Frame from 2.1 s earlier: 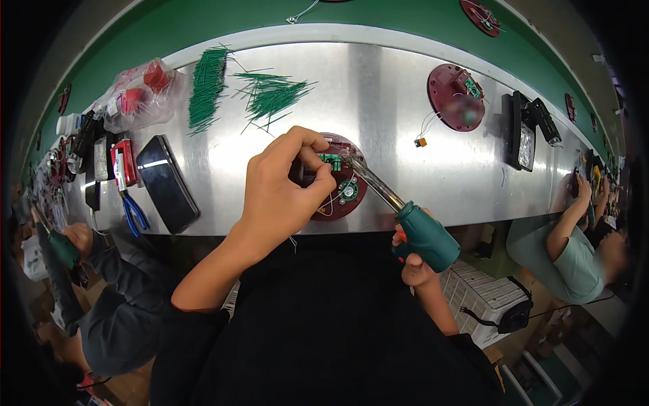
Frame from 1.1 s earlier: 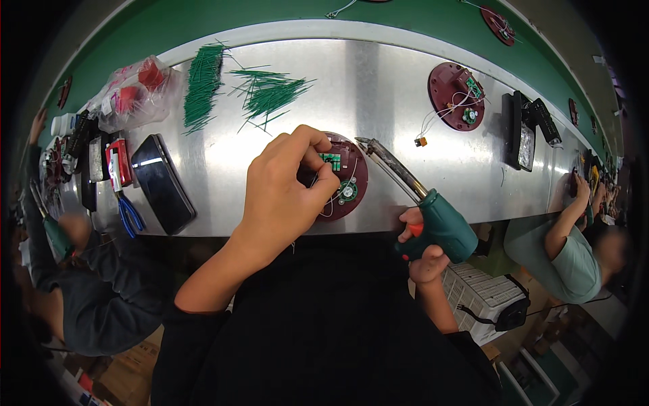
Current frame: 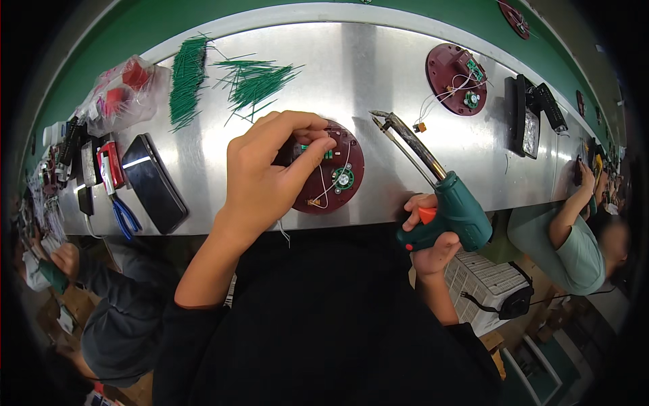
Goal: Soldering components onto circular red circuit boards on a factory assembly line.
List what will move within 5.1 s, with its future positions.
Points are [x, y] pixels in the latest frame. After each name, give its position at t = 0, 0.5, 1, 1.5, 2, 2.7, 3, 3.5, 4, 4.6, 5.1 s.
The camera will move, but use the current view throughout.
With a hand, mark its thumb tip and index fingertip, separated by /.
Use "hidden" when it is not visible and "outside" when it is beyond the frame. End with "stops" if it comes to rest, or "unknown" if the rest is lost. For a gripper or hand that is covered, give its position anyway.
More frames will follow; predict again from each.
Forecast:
green soldering gun: [457, 206] [461, 210] [446, 214] [439, 215] [456, 205] [450, 205] [453, 206] [445, 203] [483, 209] [503, 237] [473, 187]
round red circuit board: [327, 170] [332, 169] [337, 177] [339, 177] [340, 177] [343, 180] [344, 181] [340, 186] [357, 147] outside outside
round red circuit board: [456, 79] [456, 79] [456, 79] [456, 79] [456, 79] [456, 79] [456, 79] [456, 79] [456, 79] [440, 91] [359, 154]
left hand: [325, 141]/[320, 122] [337, 151]/[327, 146] [335, 158]/[323, 157] [333, 160]/[324, 158] [332, 160]/[323, 156] [325, 159]/[316, 157] [325, 157]/[318, 158] [315, 158]/[309, 163] [325, 101]/[322, 105] [425, 122]/[458, 73] [320, 157]/[313, 116]
right hand: [458, 241]/[418, 199] [458, 248]/[421, 202] [439, 247]/[421, 202] [426, 241]/[414, 221] [454, 240]/[426, 193] [439, 241]/[422, 198] [447, 240]/[424, 191] [443, 236]/[418, 193] [479, 239]/[450, 196] [501, 257]/[483, 219] [474, 211]/[435, 177]

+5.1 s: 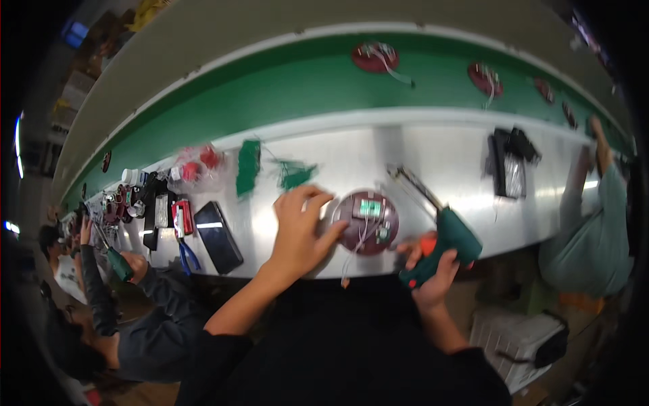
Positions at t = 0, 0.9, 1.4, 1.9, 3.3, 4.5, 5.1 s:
green soldering gun: [454, 234] [463, 237] [456, 242] [455, 243] [432, 260] [423, 263] [443, 263]
left hand: [338, 225]/[332, 197] [296, 194]/[294, 194] [300, 195]/[297, 194] [305, 192]/[301, 189] [352, 203]/[350, 203] [345, 217]/[344, 215] [363, 211]/[360, 207]
right hand: [456, 252]/[425, 233] [465, 256]/[434, 235] [457, 263]/[429, 242] [454, 264]/[428, 244] [416, 276]/[421, 256] [406, 277]/[412, 261] [429, 281]/[423, 261]

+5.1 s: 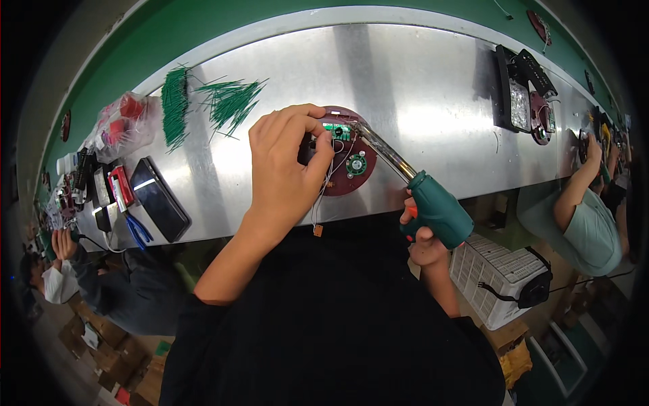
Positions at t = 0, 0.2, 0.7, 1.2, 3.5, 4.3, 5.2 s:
green soldering gun: [435, 205] [433, 206] [430, 207] [439, 204] [453, 198] [520, 256] [481, 250]
round red circuit board: [340, 151] [341, 151] [343, 150] [344, 151] [345, 158] [335, 148] [395, 0]
round red circuit board: [542, 119] [542, 119] [542, 119] [542, 119] [542, 119] [542, 119] [525, 129]
left hand: [324, 138]/[319, 133] [327, 138]/[321, 134] [328, 138]/[324, 134] [330, 136]/[323, 135] [345, 139]/[338, 139] [330, 187]/[346, 95] [520, 147]/[538, 120]
right hand: [420, 230]/[408, 198] [415, 228]/[409, 199] [408, 227]/[406, 206] [424, 230]/[411, 197] [446, 231]/[426, 188] [509, 226]/[507, 200] [460, 246]/[456, 232]

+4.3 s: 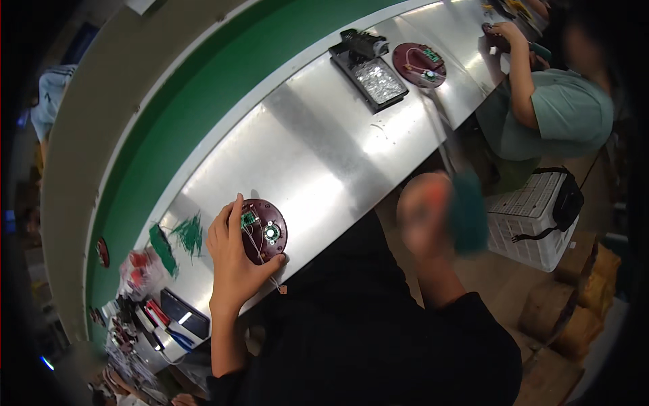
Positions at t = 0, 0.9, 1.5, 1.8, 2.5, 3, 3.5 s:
green soldering gun: [467, 211] [463, 221] [451, 182] [418, 171] [387, 175] [350, 177] [353, 162]
round red circuit board: [260, 231] [219, 114] stops
round red circuit board: [419, 64] [430, 82] outside hidden [116, 351] [155, 342] hidden
left hand: [276, 257]/[240, 196] [440, 102]/[439, 62] [384, 24]/outside unknown
right hand: [425, 197]/[416, 173] [438, 233]/[428, 223] [432, 210]/[418, 197] [413, 204]/[398, 185] [385, 197]/[365, 184] [360, 209]/[344, 201] [374, 192]/[357, 186]

